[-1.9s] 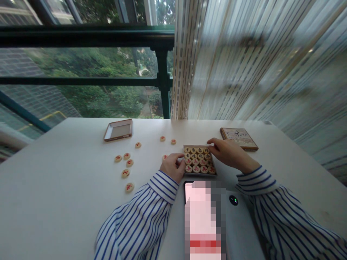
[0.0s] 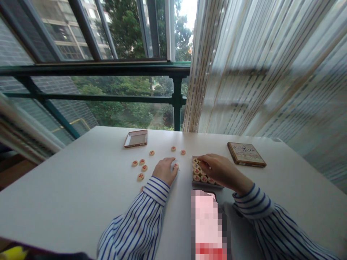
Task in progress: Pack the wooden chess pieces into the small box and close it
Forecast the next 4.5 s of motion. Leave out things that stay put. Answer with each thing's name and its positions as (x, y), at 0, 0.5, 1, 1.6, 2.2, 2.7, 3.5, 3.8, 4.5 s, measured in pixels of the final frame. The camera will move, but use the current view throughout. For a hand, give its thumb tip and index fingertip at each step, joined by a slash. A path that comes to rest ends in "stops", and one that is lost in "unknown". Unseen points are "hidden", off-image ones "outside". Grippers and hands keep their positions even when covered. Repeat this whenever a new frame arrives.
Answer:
round wooden chess piece with red character: (176, 167) (176, 167) (178, 166) (182, 166) (195, 159) (199, 163) (202, 164) stops
left hand: (176, 166)/(176, 159) (176, 168)/(176, 160) (178, 167)/(178, 159) (183, 168)/(181, 159) (196, 162)/(193, 153) (199, 167)/(196, 158) (205, 169)/(200, 160) (202, 165)/(197, 161) (199, 162)/(198, 162)
right hand: (201, 163)/(198, 162) (199, 169)/(197, 171) (201, 168)/(199, 169) (206, 164)/(203, 163) (212, 161)/(208, 156) (210, 162)/(207, 161) (206, 165)/(202, 165) (206, 165)/(202, 164) (204, 167)/(200, 164)

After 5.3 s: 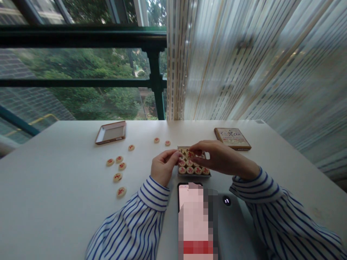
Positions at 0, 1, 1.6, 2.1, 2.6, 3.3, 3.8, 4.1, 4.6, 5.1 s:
round wooden chess piece with red character: (191, 155) (205, 158) (206, 159) (205, 160) stops
right hand: (193, 159)/(188, 154) (205, 159)/(205, 159) (207, 161)/(207, 161) (206, 163)/(206, 163) (205, 163)/(206, 164) (205, 164)/(204, 163) (204, 163)/(204, 164) (206, 163)/(204, 164) stops

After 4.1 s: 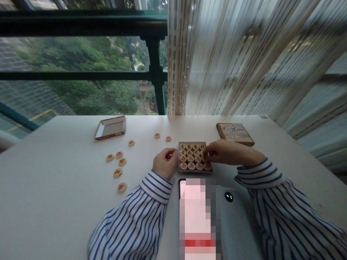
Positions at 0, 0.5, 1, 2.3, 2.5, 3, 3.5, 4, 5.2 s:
right hand: (208, 158)/(206, 160) (209, 159)/(206, 161) (210, 159)/(206, 162) (208, 159)/(205, 161) (208, 160)/(205, 161) (209, 160)/(206, 161) (206, 159)/(204, 157) (209, 152)/(204, 153) (210, 152)/(206, 153)

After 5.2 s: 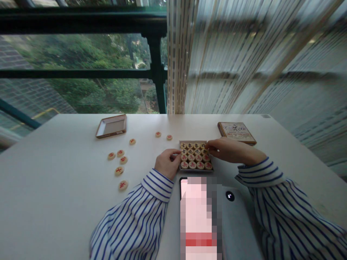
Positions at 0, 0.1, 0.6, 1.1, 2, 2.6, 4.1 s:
left hand: (180, 155)/(181, 153) (180, 155)/(181, 153) (180, 156)/(181, 153) (180, 154)/(180, 151) (180, 152)/(182, 149) (179, 159)/(181, 157) (126, 190)/(129, 187)
right hand: (211, 151)/(207, 152) (211, 151)/(206, 152) (212, 151)/(206, 152) (212, 146)/(209, 146) (204, 143)/(202, 143) (201, 147)/(199, 149) (177, 166)/(172, 166)

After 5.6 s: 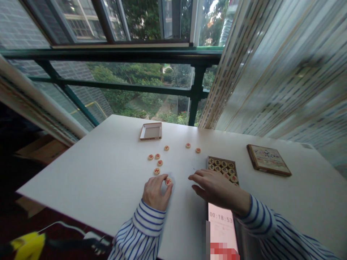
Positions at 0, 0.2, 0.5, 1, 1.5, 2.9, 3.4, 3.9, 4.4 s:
round wooden chess piece with red character: (168, 181) (174, 177) (185, 174) (199, 167) (210, 158) (229, 154) stops
left hand: (169, 182)/(168, 176) (175, 179)/(174, 171) (186, 175)/(185, 167) (199, 170)/(198, 161) (210, 162)/(210, 152) (229, 159)/(233, 147) (232, 160)/(228, 150) (230, 156)/(229, 153) (232, 156)/(229, 155)
right hand: (195, 187)/(190, 182) (201, 184)/(195, 177) (211, 179)/(204, 172) (226, 170)/(219, 164) (235, 163)/(228, 161) (235, 154)/(232, 154) (235, 155)/(232, 153) (236, 156)/(229, 152) (234, 158)/(230, 154)

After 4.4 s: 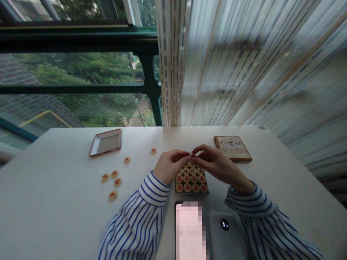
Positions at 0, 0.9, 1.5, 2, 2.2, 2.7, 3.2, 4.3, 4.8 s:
round wooden chess piece with red character: (192, 155) (194, 158) (193, 159) (195, 160) (197, 160) (199, 163) (200, 165) (200, 169) (201, 170)
left hand: (192, 158)/(192, 155) (192, 157)/(191, 155) (190, 158)/(191, 157) (176, 154)/(177, 151) (176, 156)/(177, 154) (175, 159)/(178, 159) stops
right hand: (193, 161)/(191, 156) (195, 162)/(190, 156) (195, 163)/(192, 159) (197, 163)/(193, 160) (199, 164)/(196, 161) (201, 166)/(198, 164) (203, 167)/(200, 166) (201, 170)/(200, 170) (202, 172)/(200, 171)

